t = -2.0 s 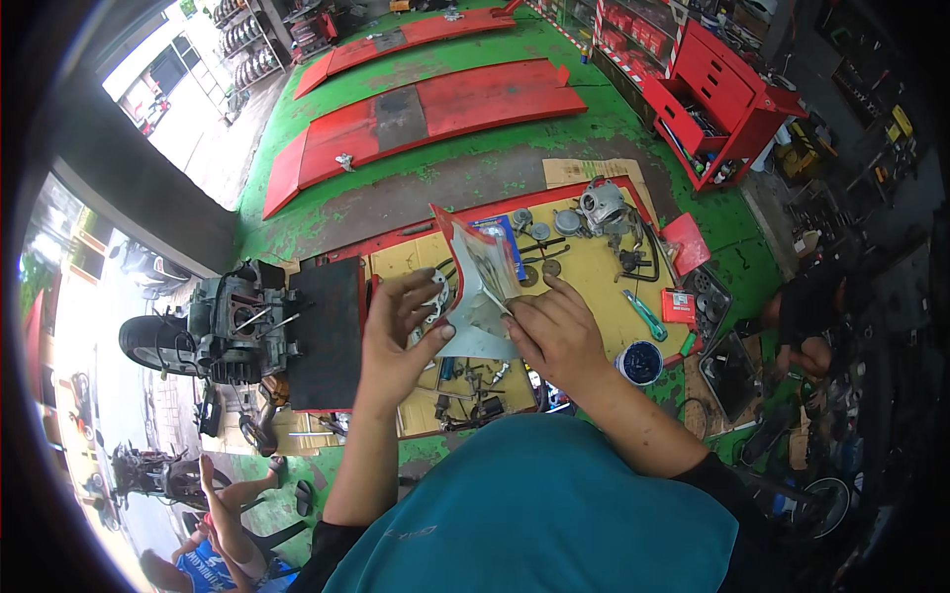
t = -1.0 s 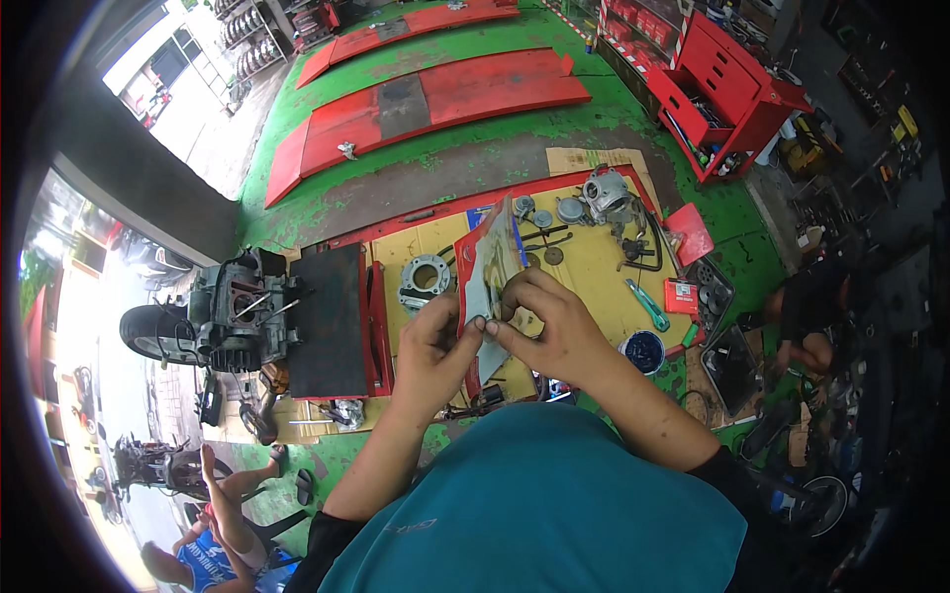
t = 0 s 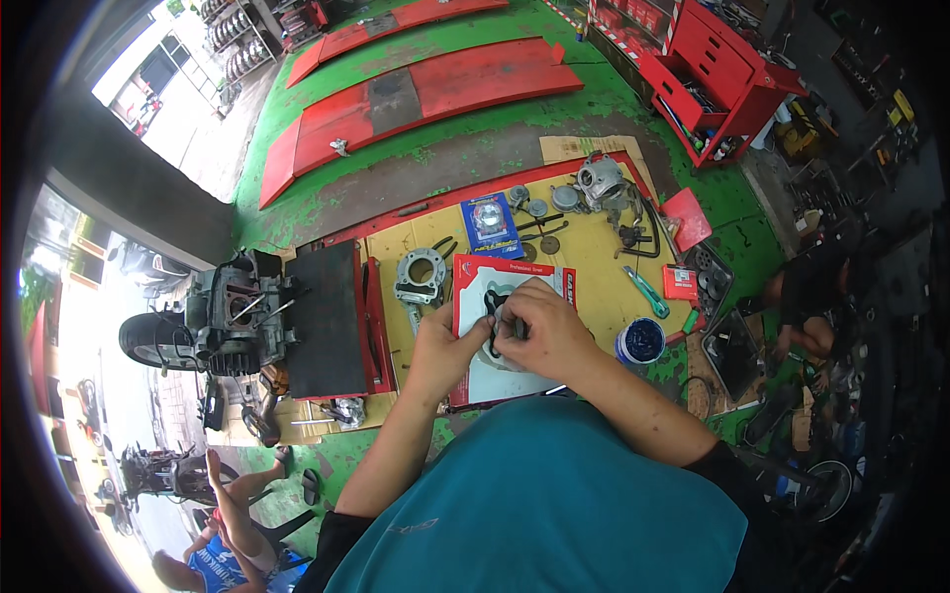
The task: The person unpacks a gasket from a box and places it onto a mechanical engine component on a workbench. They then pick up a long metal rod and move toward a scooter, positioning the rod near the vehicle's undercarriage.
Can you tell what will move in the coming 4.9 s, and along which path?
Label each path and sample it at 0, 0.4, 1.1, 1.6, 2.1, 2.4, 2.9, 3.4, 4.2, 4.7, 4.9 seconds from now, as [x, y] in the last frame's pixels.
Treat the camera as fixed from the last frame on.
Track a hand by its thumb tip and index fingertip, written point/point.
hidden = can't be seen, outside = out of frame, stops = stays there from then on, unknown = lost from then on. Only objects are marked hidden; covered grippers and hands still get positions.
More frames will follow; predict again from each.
red and white gasket package: [509, 326] [508, 306] [537, 315] [546, 321] [542, 317] [567, 331] [573, 321] [555, 327] [530, 298] [568, 271] [573, 274]
black head gasket: [502, 316] [490, 311] [510, 315] [544, 325] [540, 320] [537, 346] [520, 377] [525, 352] [515, 326] [567, 294] [570, 300]
pale teal base gasket: hidden hidden hidden hidden hidden hidden hidden [550, 255] [638, 264] [674, 259] [669, 249]
left hand: [489, 318]/[489, 306] [461, 308]/[462, 298] [481, 308]/[489, 301] [486, 305]/[496, 297] [503, 312]/[504, 310] [502, 313]/[504, 308] [500, 320]/[512, 306] [488, 298]/[504, 299] [488, 310]/[486, 299] [542, 292]/[536, 283] [558, 300]/[545, 293]
right hand: [504, 331]/[516, 324] [533, 315]/[546, 312] [515, 320]/[511, 276] [531, 301]/[533, 287] [527, 296]/[526, 289] [514, 338]/[508, 327] [491, 355]/[483, 342] [560, 216]/[557, 206] [670, 239]/[665, 230] [683, 249]/[681, 242] [675, 235]/[672, 227]

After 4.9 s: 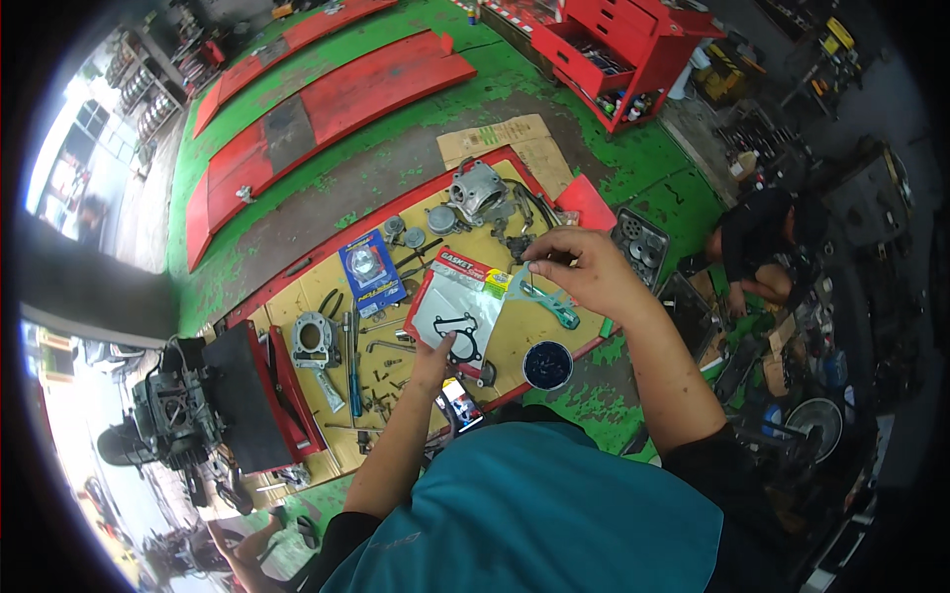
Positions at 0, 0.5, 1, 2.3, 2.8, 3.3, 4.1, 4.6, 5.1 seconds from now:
pale teal base gasket: [528, 289] [438, 343] [317, 372] [223, 371] [199, 381] [196, 380] [193, 388] [186, 398] [186, 401]
left hand: [449, 336]/[438, 328] [410, 356]/[399, 346] [311, 415]/[305, 406] [184, 450]/[184, 442] [197, 420]/[183, 402] [193, 415]/[186, 402] [190, 419]/[184, 410] [183, 430]/[177, 420] [182, 433]/[177, 422]
right hand: [534, 271]/[530, 259] [404, 339]/[390, 328] [366, 378]/[368, 366] [237, 391]/[237, 382] [222, 392]/[223, 382] [219, 394]/[216, 384] [218, 399]/[217, 396] [212, 416]/[211, 415] [213, 397]/[204, 403]

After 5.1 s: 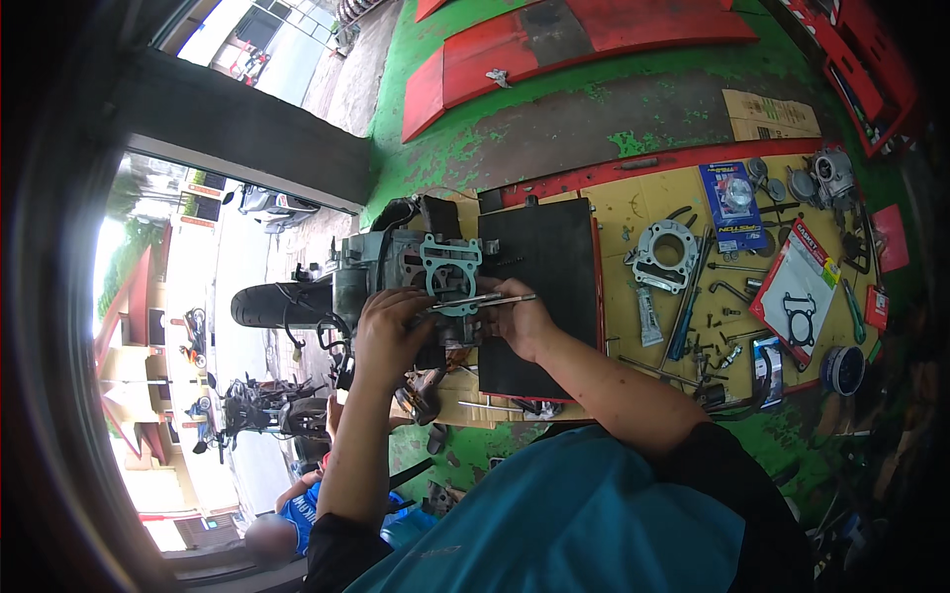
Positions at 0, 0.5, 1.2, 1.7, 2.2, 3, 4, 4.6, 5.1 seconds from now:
left hand: [432, 319]/[429, 302] [430, 319]/[427, 302] [432, 316]/[432, 298] [428, 308]/[426, 280] [415, 295]/[435, 282] [413, 294]/[431, 284] [434, 283]/[453, 263] [459, 269]/[476, 262] [462, 272]/[469, 267]
right hand: [497, 281]/[470, 283] [484, 283]/[472, 271] [473, 297]/[464, 279] [487, 279]/[467, 274] [487, 265]/[460, 268] [484, 272]/[486, 263] [474, 264]/[470, 262] stops

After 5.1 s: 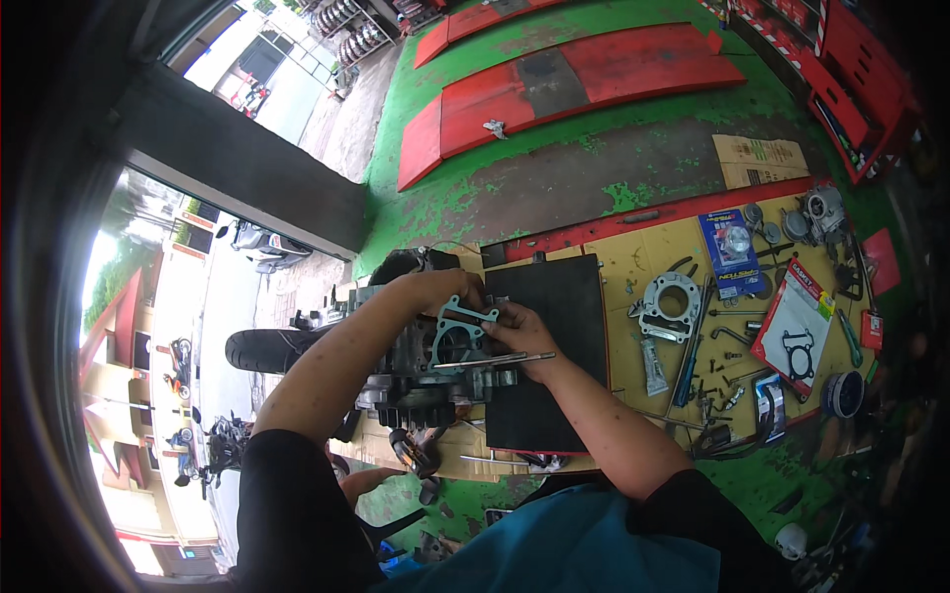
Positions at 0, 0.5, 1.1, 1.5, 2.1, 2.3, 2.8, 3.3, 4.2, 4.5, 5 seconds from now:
pale teal base gasket: [462, 331] [462, 331] [465, 337] [458, 333] [448, 336] [448, 335] [441, 337] [444, 338] [443, 336] stops
dark timing chain: hidden hidden [493, 302] [490, 304] [491, 304] [500, 307] [497, 317] [503, 315] [514, 319] [512, 308] [512, 316]
left hand: [472, 327]/[478, 322] [464, 328]/[475, 319] [475, 306]/[490, 293] [455, 314]/[456, 305] [434, 313]/[440, 302] [441, 339]/[450, 316] [433, 381]/[440, 351] [426, 379]/[437, 353] [427, 375]/[428, 350] [426, 373]/[427, 348] [420, 374]/[431, 343]
right hand: [483, 324]/[483, 315] [491, 328]/[486, 309] [499, 321]/[502, 308] [496, 316]/[500, 308] [519, 304]/[525, 291] [532, 307]/[539, 297] [536, 318]/[544, 309] [540, 318]/[547, 307] [558, 320]/[556, 308] [556, 310]/[553, 298] [552, 320]/[548, 306]

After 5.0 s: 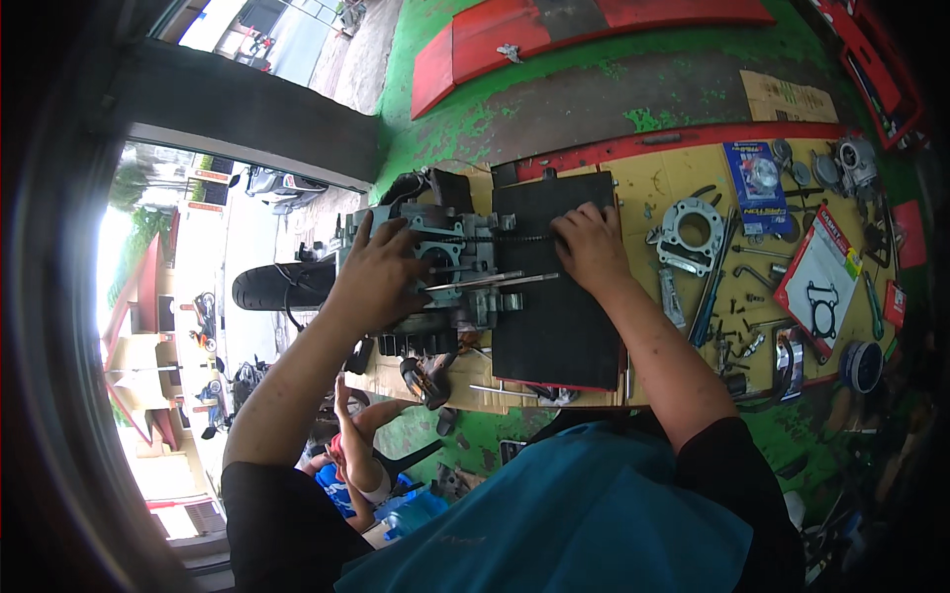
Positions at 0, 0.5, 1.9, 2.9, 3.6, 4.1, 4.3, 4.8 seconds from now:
red and white gasket package: [819, 280] [819, 280] [819, 280] [816, 275] [844, 302] [832, 314] [843, 312] [843, 312]
black head gasket: [822, 308] [822, 308] [822, 308] [811, 306] [854, 328] [823, 350] stops
long metal stud rod: [762, 254] [762, 254] [762, 254] [762, 254] [762, 254] [762, 254] [771, 255] [840, 303]
left hand: [419, 301]/[430, 268] [418, 302]/[427, 277] [574, 373]/[571, 381] [661, 436]/[662, 414] [735, 329]/[729, 316] [722, 252]/[717, 245] [742, 261]/[734, 249] [842, 329]/[845, 288]
right hand: [561, 244]/[557, 228] [556, 248]/[555, 230] [781, 433]/[776, 447] [808, 349]/[813, 308] [875, 352]/[870, 336] [834, 413]/[840, 378] [839, 398]/[845, 366] [854, 320]/[854, 306]

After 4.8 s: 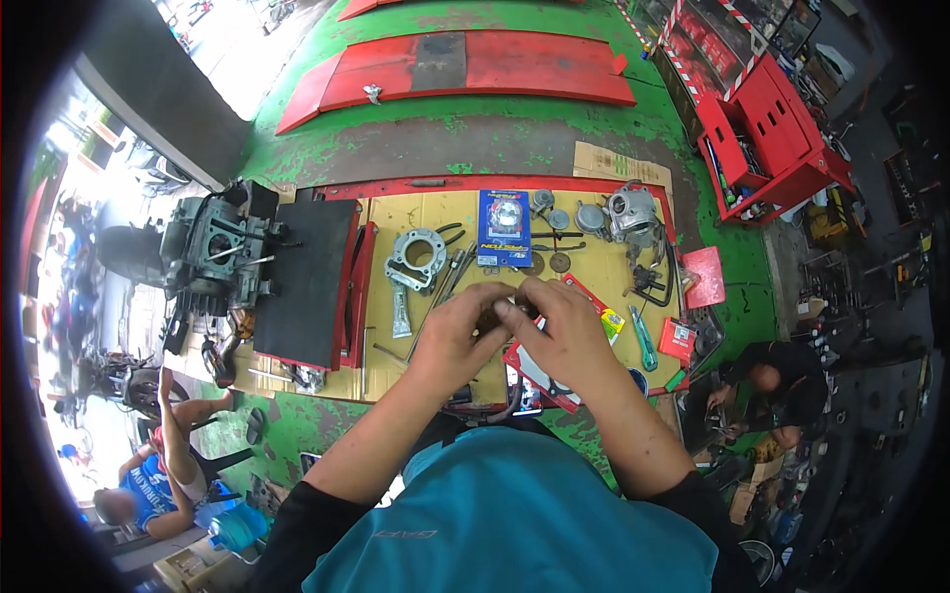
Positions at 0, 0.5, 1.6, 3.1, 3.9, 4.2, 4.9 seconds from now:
long metal stud rod: [505, 302] [500, 340] [507, 357] [477, 396] [481, 395] [521, 404] [626, 519]
left hand: [506, 324]/[499, 285] [484, 357]/[483, 339] [496, 374]/[503, 352] [391, 390]/[389, 379] [385, 374]/[387, 378] [437, 348]/[432, 358] [613, 485]/[620, 481]
right hand: [505, 312]/[522, 305] [525, 307]/[528, 342] [546, 336]/[534, 359] [559, 415]/[548, 399] [555, 400]/[552, 411] [586, 427]/[570, 445] [641, 557]/[598, 559]

